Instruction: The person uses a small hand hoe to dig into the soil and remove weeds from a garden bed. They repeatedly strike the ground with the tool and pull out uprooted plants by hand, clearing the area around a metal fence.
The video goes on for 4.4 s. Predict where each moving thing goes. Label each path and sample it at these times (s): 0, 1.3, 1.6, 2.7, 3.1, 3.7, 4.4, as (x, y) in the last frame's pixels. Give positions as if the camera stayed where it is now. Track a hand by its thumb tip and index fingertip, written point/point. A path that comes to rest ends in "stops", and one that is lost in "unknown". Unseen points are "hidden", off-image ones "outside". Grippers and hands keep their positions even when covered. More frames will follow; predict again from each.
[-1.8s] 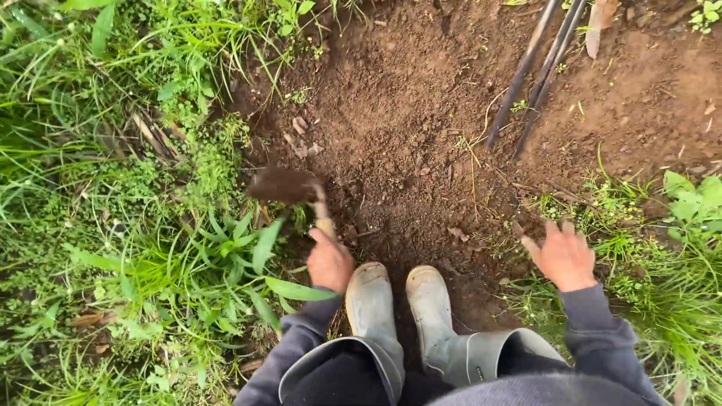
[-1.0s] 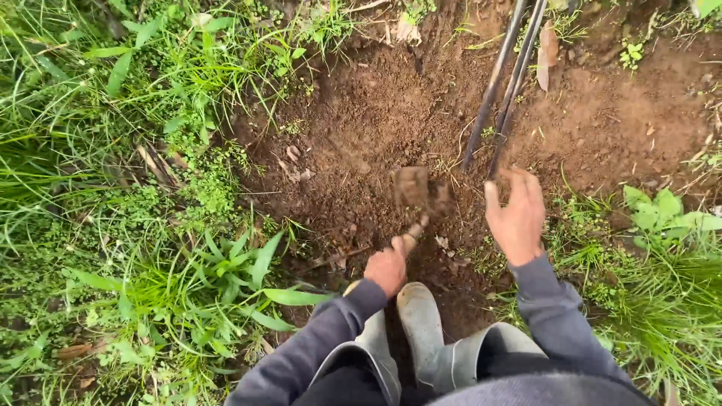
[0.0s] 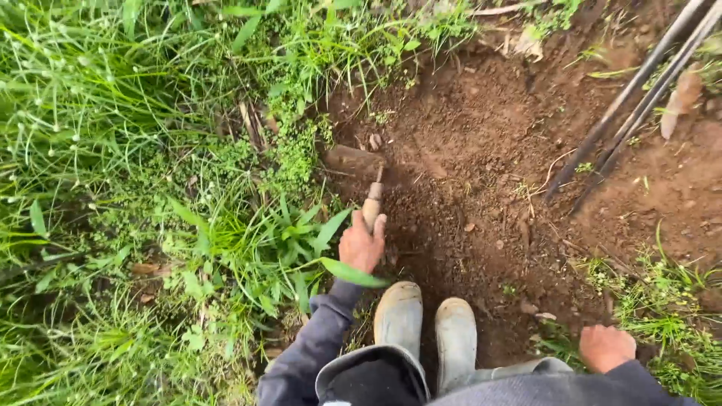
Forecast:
small hand hoe with wooden handle: (371, 188) (322, 121) (327, 203) (297, 144) (376, 210) (227, 250) (261, 230)
clump of small-leaved weeds: (293, 152) (293, 152) hidden hidden (342, 229) (326, 207) (390, 208)
left hand: (382, 217)/(367, 222) (303, 158)/(334, 143) (338, 239)/(329, 213) (311, 171)/(296, 146) (390, 233)/(385, 240) (242, 278)/(256, 284) (276, 255)/(287, 262)
right hand: (584, 332)/(591, 355) (526, 282)/(545, 264) (521, 297)/(543, 285) (522, 285)/(538, 274) (522, 265)/(535, 250) (340, 229)/(332, 206) (388, 214)/(380, 195)

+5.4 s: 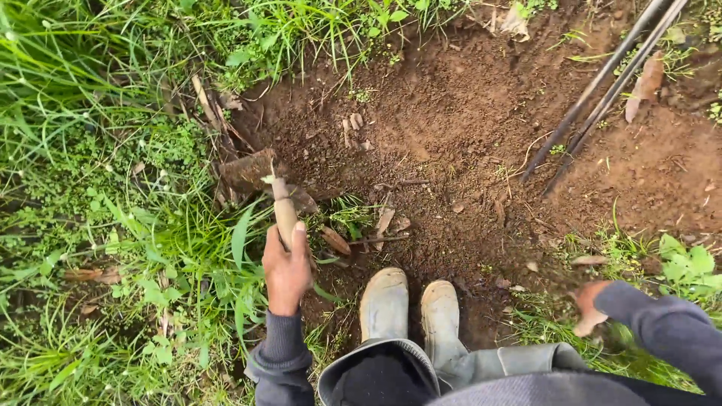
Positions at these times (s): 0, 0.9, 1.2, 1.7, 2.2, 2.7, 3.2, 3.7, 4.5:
small hand hoe with wooden handle: (276, 192) (296, 171) (325, 194) (319, 198) (257, 176) (263, 193) (268, 195) (398, 154) (434, 209)
bunch of weeds and dry twigs: hidden (275, 144) (312, 161) (302, 189) (387, 176) (411, 170) (500, 197) (640, 299) (640, 299)
left hand: (301, 227)/(300, 233) (301, 210)/(289, 201) (325, 228)/(311, 221) (334, 233)/(319, 228) (291, 216)/(271, 221) (285, 226)/(267, 230) (290, 225)/(278, 231) (389, 195)/(381, 172) (428, 252)/(423, 226)
right hand: (576, 330)/(579, 305) (512, 249)/(513, 229) (510, 227)/(514, 207) (511, 241)/(513, 222) (378, 225)/(379, 190) (380, 190)/(358, 169) (489, 227)/(473, 225) (517, 326)/(522, 307) (518, 225)/(524, 230)

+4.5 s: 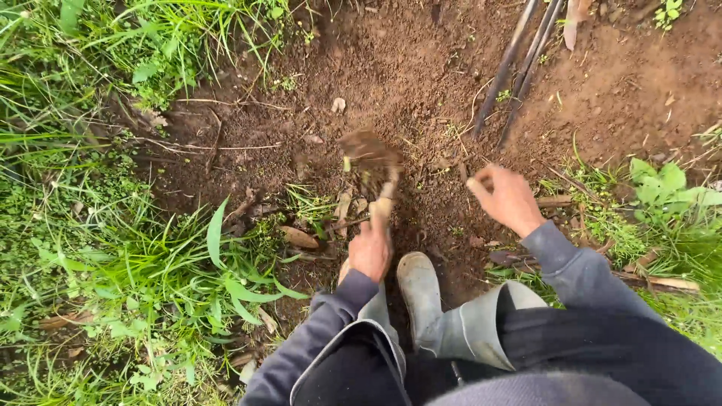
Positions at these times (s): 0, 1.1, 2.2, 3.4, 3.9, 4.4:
small hand hoe with wooden handle: (385, 186) (404, 153) (418, 42) outside (422, 4) outside
small broad-leaved seedling: outside outside outside outside (417, 11) outside
left hand: (387, 231)/(378, 206) (411, 201)/(391, 196) (405, 83)/(391, 74) outside (404, 33)/(402, 56) outside
right hand: (469, 185)/(478, 189) (488, 172)/(493, 150) (485, 210)/(488, 197) (440, 177)/(438, 168) (427, 160)/(423, 153) (416, 171)/(413, 162)

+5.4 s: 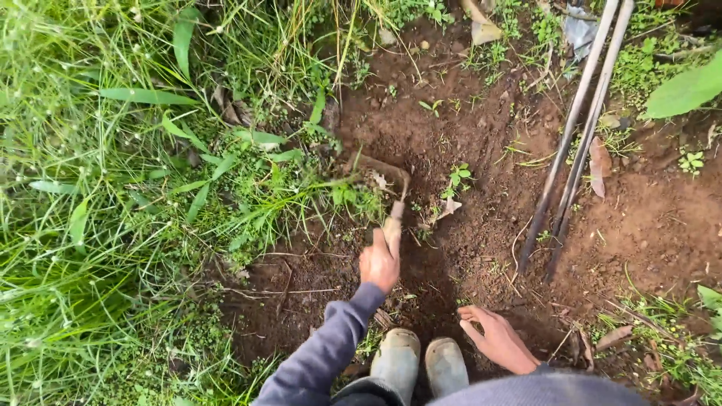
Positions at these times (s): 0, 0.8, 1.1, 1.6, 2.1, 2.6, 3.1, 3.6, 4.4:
small hand hoe with wooden handle: (395, 203) (347, 172) (354, 151) (349, 147) (328, 138) (385, 189) (384, 197) (419, 195) (278, 263)
tuft of thin grassy weeds: (363, 201) (376, 192) stops
left hand: (391, 227)/(392, 212) (349, 200)/(348, 184) (354, 185)/(352, 155) (354, 172)/(355, 159) (344, 161)/(327, 134) (395, 219)/(387, 190) (389, 227)/(384, 194) (423, 236)/(422, 235) (289, 282)/(284, 267)
right hand: (461, 322)/(458, 311) (468, 323)/(465, 314) (465, 328)/(460, 316) (474, 331)/(470, 318) (472, 334)/(469, 325) (468, 332)/(471, 320) (467, 337)/(474, 323) (473, 310)/(482, 296) (380, 255)/(392, 203)

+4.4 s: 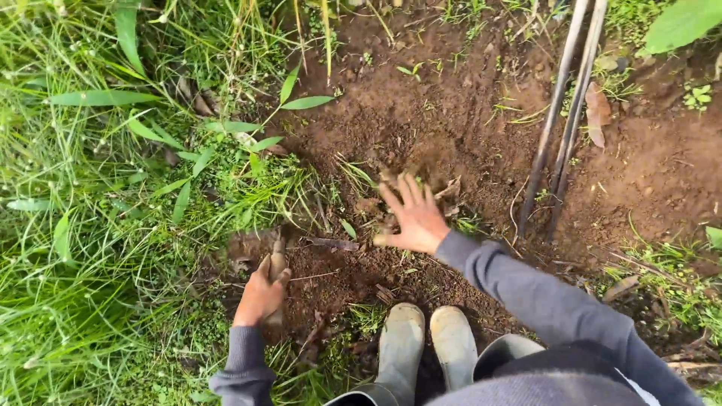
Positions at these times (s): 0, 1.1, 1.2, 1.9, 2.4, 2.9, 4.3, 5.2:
small hand hoe with wooden handle: (273, 254) (294, 244) (295, 242) (300, 237) (292, 243) (288, 246) (298, 243) (297, 243)
tuft of thin grassy weeds: (465, 223) (465, 223) (465, 223) (567, 299) hidden hidden hidden hidden
left hand: (287, 271)/(280, 257) (324, 255)/(313, 255) (324, 253)/(314, 254) (322, 253)/(309, 254) (317, 262)/(305, 258) (312, 267)/(298, 257) (329, 269)/(306, 257) (326, 273)/(303, 258)
right hand: (375, 234)/(382, 180) (541, 233)/(564, 221) (499, 222)/(513, 204) (593, 301)/(580, 287) (373, 194)/(379, 176) (337, 161)/(345, 171) (526, 289)/(525, 280) (484, 131)/(489, 100)

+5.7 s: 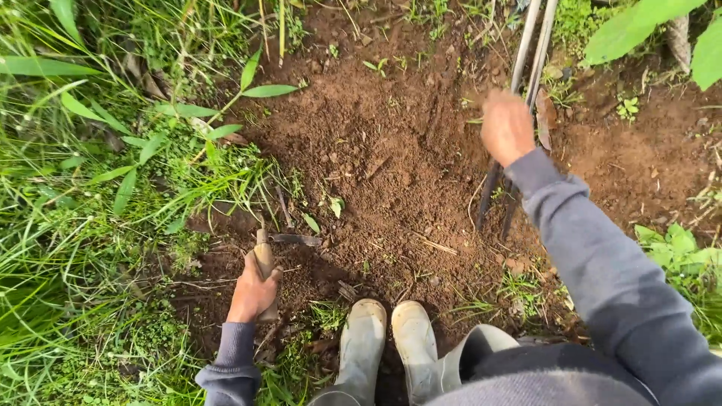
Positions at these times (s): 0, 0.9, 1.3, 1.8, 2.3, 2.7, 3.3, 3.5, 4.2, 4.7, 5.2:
small hand hoe with wooden handle: (257, 237) (253, 239) (249, 238) (247, 242) (240, 246) (235, 245) (240, 244) (237, 241) (242, 247) (257, 248) (294, 180)
handful of long grass blades: hidden (235, 181) (235, 181) (235, 181) (235, 181) (242, 160) (255, 184) (251, 167) (281, 140) (290, 180) hidden
left hand: (285, 272)/(263, 257) (269, 278)/(239, 256) (264, 277)/(238, 252) (269, 282)/(242, 257) (263, 281)/(236, 250) (255, 285)/(231, 251) (258, 283)/(235, 251) (255, 281)/(233, 246) (270, 285)/(242, 244) (271, 283)/(249, 261) (302, 210)/(293, 214)
right hand: (480, 109)/(483, 112) (391, 59)/(397, 63) (383, 75)/(385, 81) (316, 204)/(329, 200) (284, 172)/(287, 167) (262, 165)/(285, 167) (269, 198)/(293, 207) (277, 186)/(302, 193) (280, 174)/(278, 168) (304, 198)/(303, 203) (551, 284)/(580, 305)

